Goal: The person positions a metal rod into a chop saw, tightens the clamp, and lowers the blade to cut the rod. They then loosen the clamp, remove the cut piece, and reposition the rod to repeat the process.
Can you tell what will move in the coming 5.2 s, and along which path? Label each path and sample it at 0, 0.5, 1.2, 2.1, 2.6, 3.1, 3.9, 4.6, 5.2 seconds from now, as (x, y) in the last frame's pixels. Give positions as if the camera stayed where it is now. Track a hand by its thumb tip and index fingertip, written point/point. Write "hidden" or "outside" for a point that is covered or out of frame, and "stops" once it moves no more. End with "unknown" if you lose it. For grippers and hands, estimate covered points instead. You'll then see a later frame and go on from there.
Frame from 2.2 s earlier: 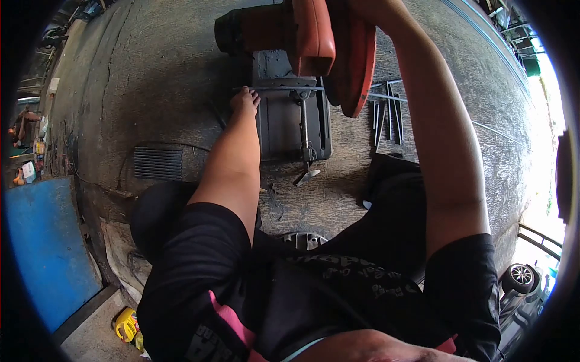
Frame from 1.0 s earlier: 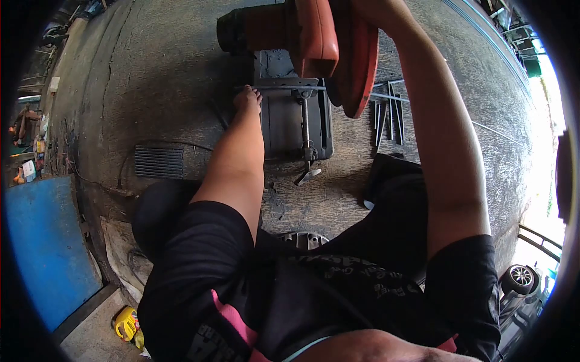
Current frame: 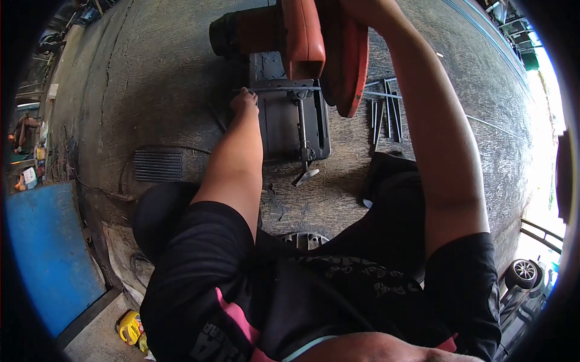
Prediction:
long thin metal rod: (376, 94) (376, 94) (377, 95) (382, 104) stops
metal vise clamp screw handle: (306, 176) (306, 176) (306, 176) (314, 178) (318, 190) (312, 179) (308, 179) (307, 179) (309, 174)
left hand: (242, 90)/(247, 90) (241, 90)/(246, 90) (238, 91)/(242, 94) (297, 160)/(307, 158) (314, 169)/(302, 163) (313, 175)/(318, 181) (303, 158)/(314, 163) (297, 161)/(306, 162) (292, 161)/(301, 163)

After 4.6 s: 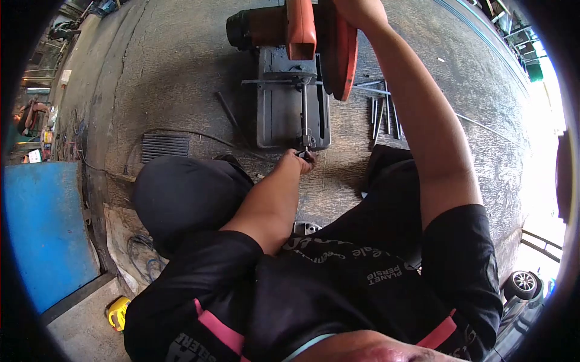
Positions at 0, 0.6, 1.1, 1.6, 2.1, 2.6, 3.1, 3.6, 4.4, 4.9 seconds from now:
left hand: (298, 149)/(307, 151) (294, 150)/(303, 154) (294, 149)/(301, 142) (289, 151)/(298, 155) (301, 155)/(296, 153) (315, 150)/(304, 153) (317, 149)/(300, 151) (315, 149)/(299, 149) (320, 150)/(297, 149) (310, 158)/(292, 151)
right hand: outside outside outside outside outside (331, 38)/(333, 10) (321, 159)/(313, 136) (323, 166)/(323, 151) (329, 157)/(329, 147) (326, 115)/(328, 112)

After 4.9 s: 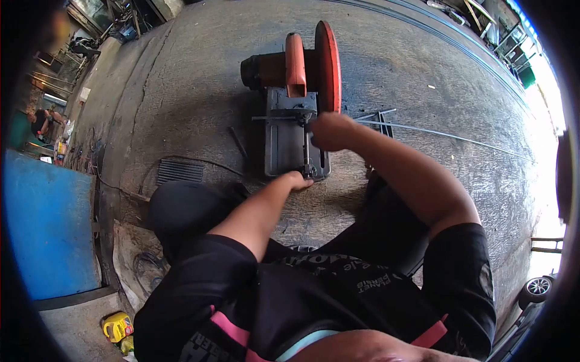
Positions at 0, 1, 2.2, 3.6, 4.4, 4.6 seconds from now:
orange chop saw head: (302, 69) (302, 70) (300, 81) (298, 93) (296, 100) (296, 99)
left hand: (312, 184)/(296, 179) (315, 49)/(310, 54) (313, 75)/(308, 77) (310, 111)/(308, 120) (309, 126)/(306, 128) (311, 130)/(305, 130)
right hand: (320, 139)/(321, 137) (325, 62)/(329, 42) (325, 76)/(336, 60) (324, 107)/(341, 85) (324, 120)/(339, 98) (323, 120)/(339, 100)

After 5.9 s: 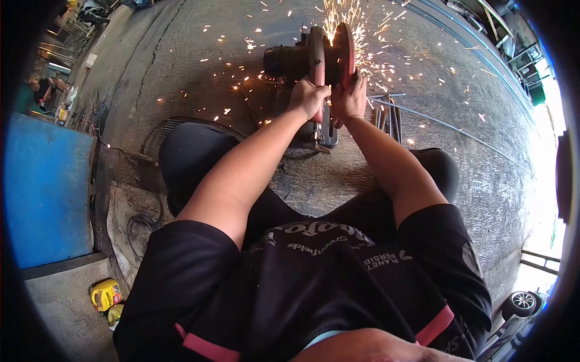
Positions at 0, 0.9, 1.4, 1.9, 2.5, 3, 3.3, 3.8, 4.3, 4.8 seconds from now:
left hand: (329, 88)/(325, 97) (328, 89)/(324, 97) (327, 91)/(322, 100) (328, 93)/(324, 101) (326, 94)/(322, 98) (326, 96)/(322, 101) (327, 95)/(323, 96) (326, 96)/(321, 100) (325, 97)/(322, 91) (324, 106)/(319, 96)
right hand: (340, 85)/(355, 70) (341, 86)/(358, 70) (341, 87)/(358, 71) (340, 88)/(357, 72) (341, 87)/(353, 72) (338, 89)/(357, 73) (340, 89)/(356, 74) (339, 91)/(356, 75) (338, 91)/(356, 76) (337, 99)/(355, 84)

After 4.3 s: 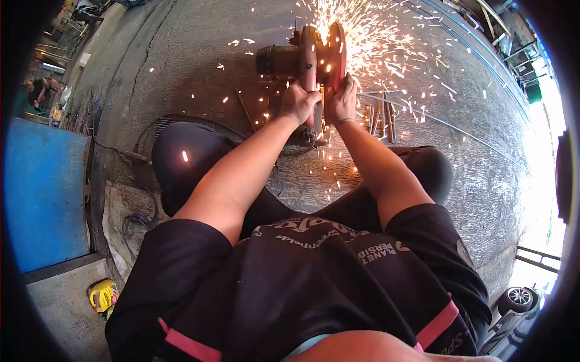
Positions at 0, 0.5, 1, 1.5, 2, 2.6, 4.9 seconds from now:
orange chop saw head: (309, 65) (308, 71) (309, 70) (310, 57) (312, 28) (315, 17) (326, 21)
left hand: (317, 94)/(314, 89) (316, 104)/(311, 93) (319, 98)/(316, 93) (324, 67)/(321, 75) (329, 9)/(326, 18) outside/(325, 6) (284, 14)/(281, 20)
right hand: (331, 89)/(349, 74) (329, 97)/(347, 81) (331, 91)/(349, 76) (334, 65)/(350, 51) (341, 20)/(348, 13) (343, 9)/outside (379, 7)/(388, 4)

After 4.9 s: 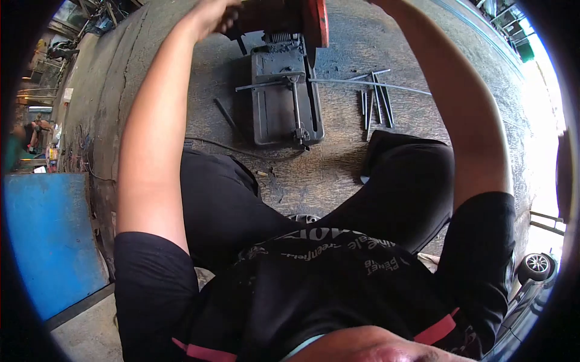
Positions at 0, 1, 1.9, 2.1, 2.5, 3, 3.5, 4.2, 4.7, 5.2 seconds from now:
orange chop saw head: (285, 14) (270, 31) stops
left hand: (238, 16)/(239, 23) (301, 159)/(299, 159) (301, 182)/(301, 170) (304, 175)/(304, 162) (302, 179)/(304, 166) (289, 186)/(290, 180) (286, 191)/(286, 186) (289, 194)/(289, 184) (302, 178)/(295, 169) (302, 179)/(311, 156)
right hand: outside (304, 157)/(305, 156) (328, 159)/(328, 157) (329, 162)/(330, 160) (331, 166)/(333, 165) (330, 163)/(332, 162) (330, 165)/(331, 164) (328, 161)/(328, 160) stops

